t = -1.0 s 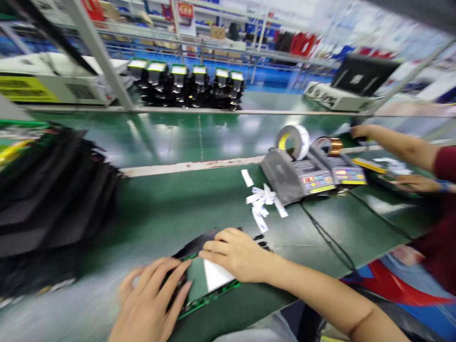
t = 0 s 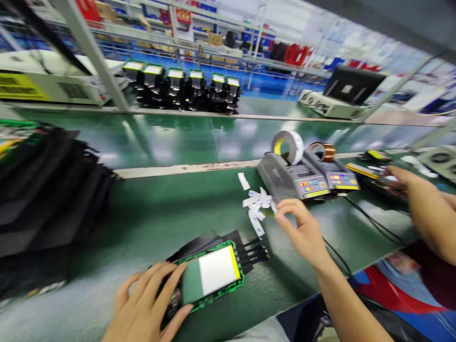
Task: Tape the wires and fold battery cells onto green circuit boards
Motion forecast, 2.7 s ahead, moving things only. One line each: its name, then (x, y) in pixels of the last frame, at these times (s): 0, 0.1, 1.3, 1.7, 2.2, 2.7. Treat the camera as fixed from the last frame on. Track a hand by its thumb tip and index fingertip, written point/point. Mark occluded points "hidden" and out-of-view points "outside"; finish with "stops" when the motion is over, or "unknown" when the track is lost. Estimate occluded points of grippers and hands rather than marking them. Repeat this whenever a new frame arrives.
green circuit board assembly with battery: (202, 280) (200, 280) (197, 284) (198, 285) (198, 286) (195, 288)
small amber tape piece: (274, 209) (243, 225) (190, 271) (192, 270) (193, 270) (190, 275)
left hand: (182, 305)/(185, 271) (181, 306)/(184, 271) (181, 308)/(184, 271) (187, 302)/(190, 267) (190, 293)/(188, 268) (170, 335)/(185, 300)
right hand: (280, 216)/(281, 219) (249, 235)/(250, 237) (190, 270)/(191, 266) (194, 268)/(195, 265) (193, 270)/(192, 266) (194, 274)/(190, 251)

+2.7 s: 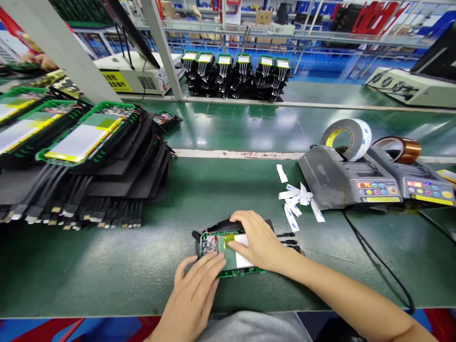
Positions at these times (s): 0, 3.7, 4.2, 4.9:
green circuit board assembly with battery: (232, 254) hidden (30, 254) hidden
silver battery cell with yellow edges: hidden (279, 250) (286, 246) (202, 252)
right hand: (231, 242)/(230, 222) (270, 256)/(247, 229) (302, 223)/(292, 218) (280, 252)/(276, 256)

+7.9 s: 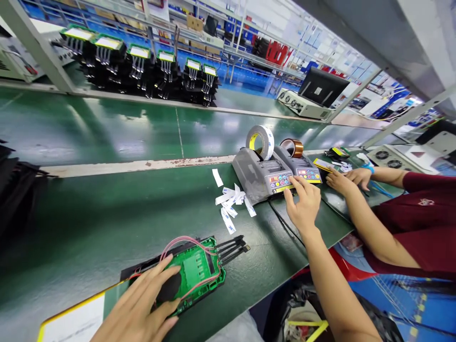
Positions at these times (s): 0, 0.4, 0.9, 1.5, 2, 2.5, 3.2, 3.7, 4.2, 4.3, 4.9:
white-backed double-sided tape strip: hidden (283, 203) (313, 171) (217, 266) (195, 287) (195, 287) (190, 279) stops
left hand: (175, 317)/(181, 296) (178, 317)/(181, 302) (177, 315)/(182, 299) (173, 316)/(182, 306) (172, 317)/(176, 310) (173, 315)/(178, 306) (171, 317)/(175, 312) (172, 315)/(179, 307) stops
right hand: (288, 189)/(292, 176) (289, 195)/(286, 195) (310, 186)/(322, 173) (227, 264)/(219, 247) (195, 288)/(196, 279) (186, 295)/(189, 275) (188, 254)/(178, 240) (185, 264)/(192, 266) (184, 261)/(189, 261) (185, 260)/(190, 262) (181, 264)/(189, 259)

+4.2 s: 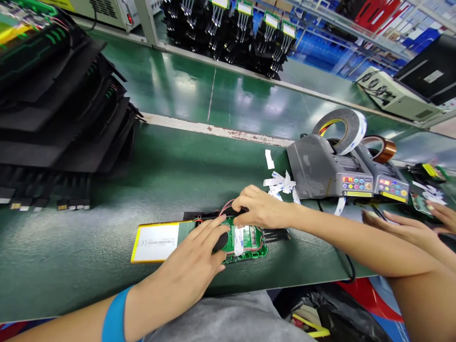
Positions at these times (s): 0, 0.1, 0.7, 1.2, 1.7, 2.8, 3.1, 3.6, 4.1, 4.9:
left hand: (223, 260)/(227, 257) (222, 260)/(227, 257) (223, 261)/(226, 256) (224, 261)/(228, 257) (223, 261)/(228, 256) (236, 248)/(240, 236) (241, 218)/(235, 223) (212, 234)/(236, 229) (224, 229)/(233, 226) (217, 233)/(231, 227)
right hand: (237, 223)/(238, 224) (238, 222)/(238, 226) (235, 224)/(237, 223) (235, 223)/(237, 226) (238, 228)/(239, 225) (278, 216)/(277, 197) (257, 228)/(250, 215) (259, 221)/(249, 213) (259, 220)/(249, 215) (252, 245)/(243, 222)

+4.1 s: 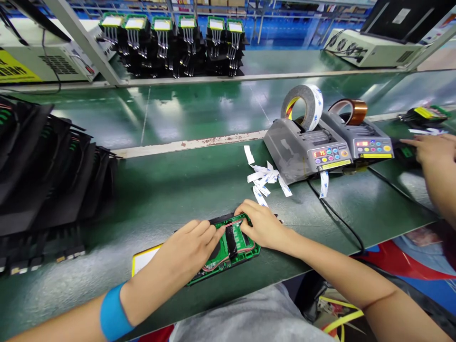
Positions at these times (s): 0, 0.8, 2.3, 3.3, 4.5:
green circuit board housing with pink wires: (221, 249) (222, 247) (203, 264) (215, 254) (215, 252)
silver battery cell with yellow edges: (152, 261) (152, 261) (204, 263) (238, 242) (237, 244)
left hand: (208, 240)/(220, 234) (204, 245)/(220, 235) (168, 292)/(167, 241) (199, 259)/(202, 239) (194, 253)/(203, 242)
right hand: (246, 220)/(236, 218) (240, 247)/(229, 227) (193, 305)/(180, 242) (241, 266)/(246, 218) (248, 265)/(229, 226)

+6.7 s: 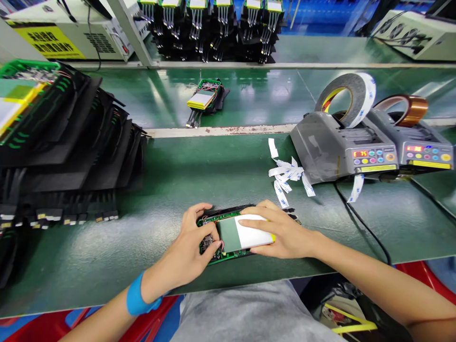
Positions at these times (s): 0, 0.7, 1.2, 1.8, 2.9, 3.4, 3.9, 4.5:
silver battery cell with yellow edges: (247, 233) (241, 237) (241, 235) (241, 238) (237, 238) (243, 231) (243, 231) (239, 236)
small amber tape piece: hidden hidden hidden hidden hidden (434, 170) (411, 177) (226, 226)
left hand: (216, 240)/(215, 244) (208, 237)/(211, 214) (226, 231)/(214, 208) (214, 222)/(209, 198) (220, 261)/(217, 226) unknown
right hand: (253, 250)/(240, 225) (246, 253)/(234, 228) (243, 267)/(228, 228) (213, 215)/(215, 213) (234, 223)/(229, 222) (441, 174)/(423, 172) (405, 174)/(406, 181) (225, 224)/(236, 208)

